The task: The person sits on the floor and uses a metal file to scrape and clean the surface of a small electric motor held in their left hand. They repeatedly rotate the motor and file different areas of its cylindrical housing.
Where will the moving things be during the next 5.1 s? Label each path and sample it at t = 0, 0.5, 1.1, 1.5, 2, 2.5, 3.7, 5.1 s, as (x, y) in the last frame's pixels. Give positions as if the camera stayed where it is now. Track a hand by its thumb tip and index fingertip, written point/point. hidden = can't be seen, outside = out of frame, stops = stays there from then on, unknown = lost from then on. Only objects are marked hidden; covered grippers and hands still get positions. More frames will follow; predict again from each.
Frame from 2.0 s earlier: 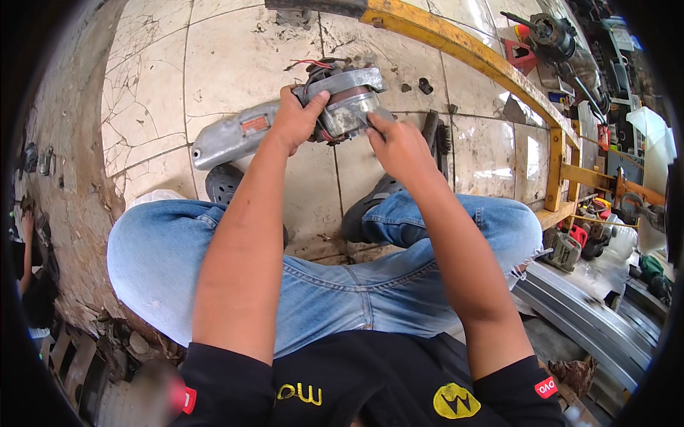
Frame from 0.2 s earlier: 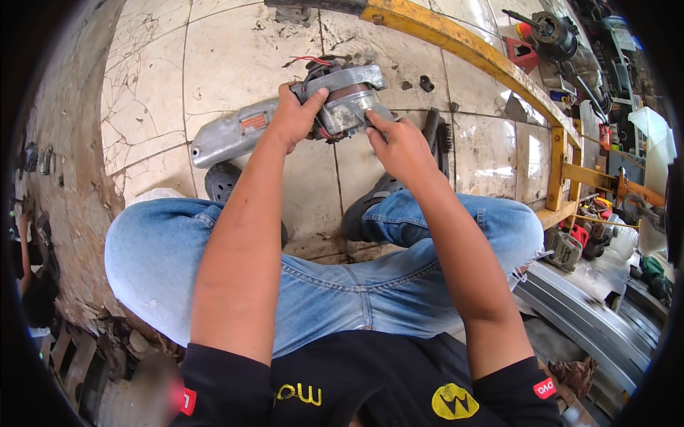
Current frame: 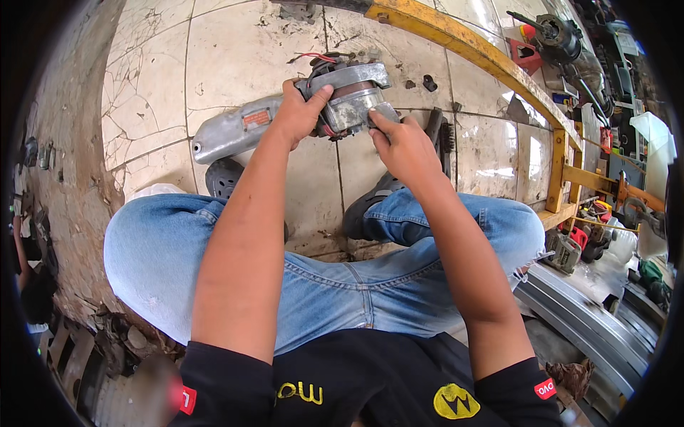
right hand: (377, 136)/(375, 116) (391, 135)/(403, 99) (393, 122)/(389, 89) (397, 123)/(394, 88) (381, 132)/(381, 106) (374, 130)/(374, 111) (367, 128)/(367, 108) (366, 127)/(366, 107)

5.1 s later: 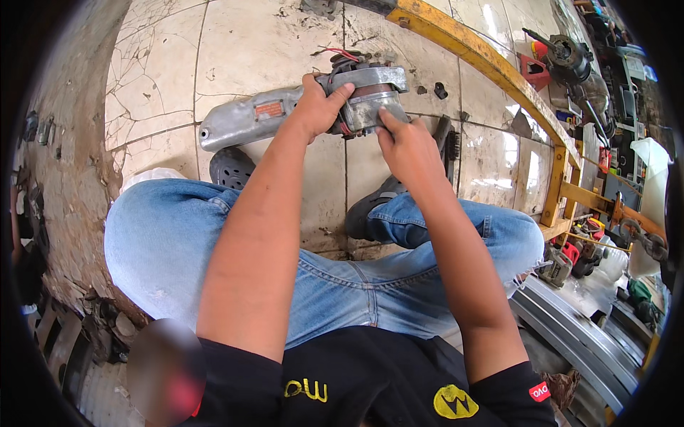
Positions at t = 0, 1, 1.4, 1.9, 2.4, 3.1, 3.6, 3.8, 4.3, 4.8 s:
right hand: (381, 134)/(383, 114) (382, 136)/(384, 115) (381, 140)/(382, 118) (379, 130)/(383, 111) (374, 126)/(379, 109) (382, 127)/(385, 114) (383, 119)/(384, 108) (384, 120)/(386, 108) (380, 116)/(384, 110) (390, 126)/(392, 111)

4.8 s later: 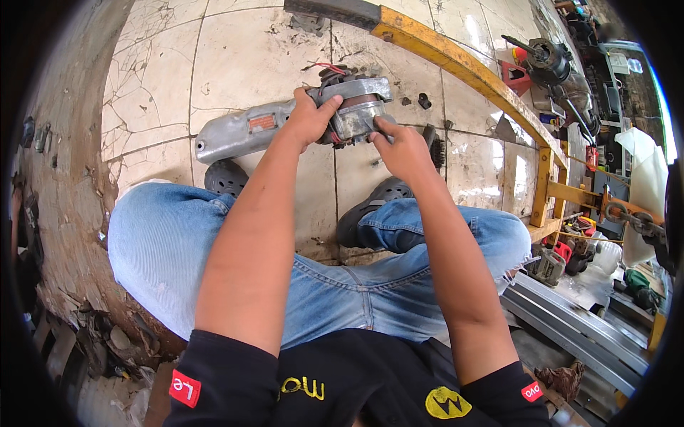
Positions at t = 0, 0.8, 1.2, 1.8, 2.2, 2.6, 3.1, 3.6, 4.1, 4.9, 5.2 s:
flat metal scraper with dark handle: (386, 124) (384, 124) (382, 130) (391, 133) (376, 137) (387, 116) (377, 115) (377, 135) (375, 136) (374, 127) (376, 127)
right hand: (376, 134)/(377, 120) (374, 144)/(374, 124) (376, 142)/(385, 116) (377, 139)/(386, 136) (363, 140)/(379, 140) (377, 125)/(397, 124) (368, 121)/(382, 127) (372, 134)/(374, 143) stops

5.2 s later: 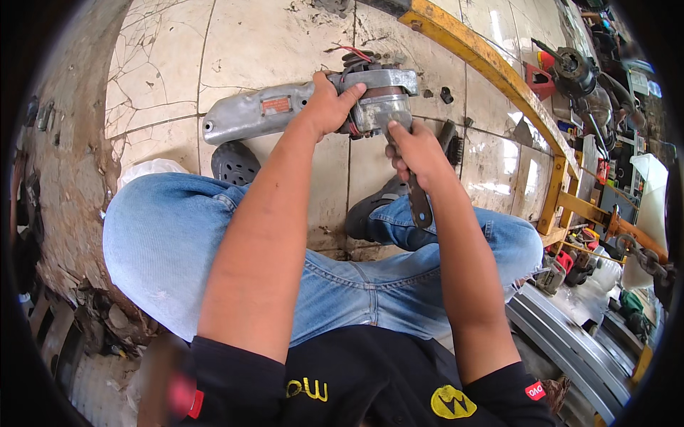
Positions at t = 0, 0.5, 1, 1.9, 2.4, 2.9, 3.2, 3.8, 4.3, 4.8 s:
flat metal scraper with dark handle: (399, 123) (394, 129) (415, 125) (404, 123) (400, 110) (403, 124) (403, 122) (399, 109) (404, 119) (404, 117)
right hand: (393, 127)/(395, 137) (387, 127)/(389, 138) (417, 125)/(413, 123) (390, 137)/(396, 121) (385, 124)/(392, 108) (391, 134)/(394, 121) (391, 132)/(395, 119) (385, 125)/(389, 110) (392, 131)/(396, 115) (390, 130)/(396, 115)

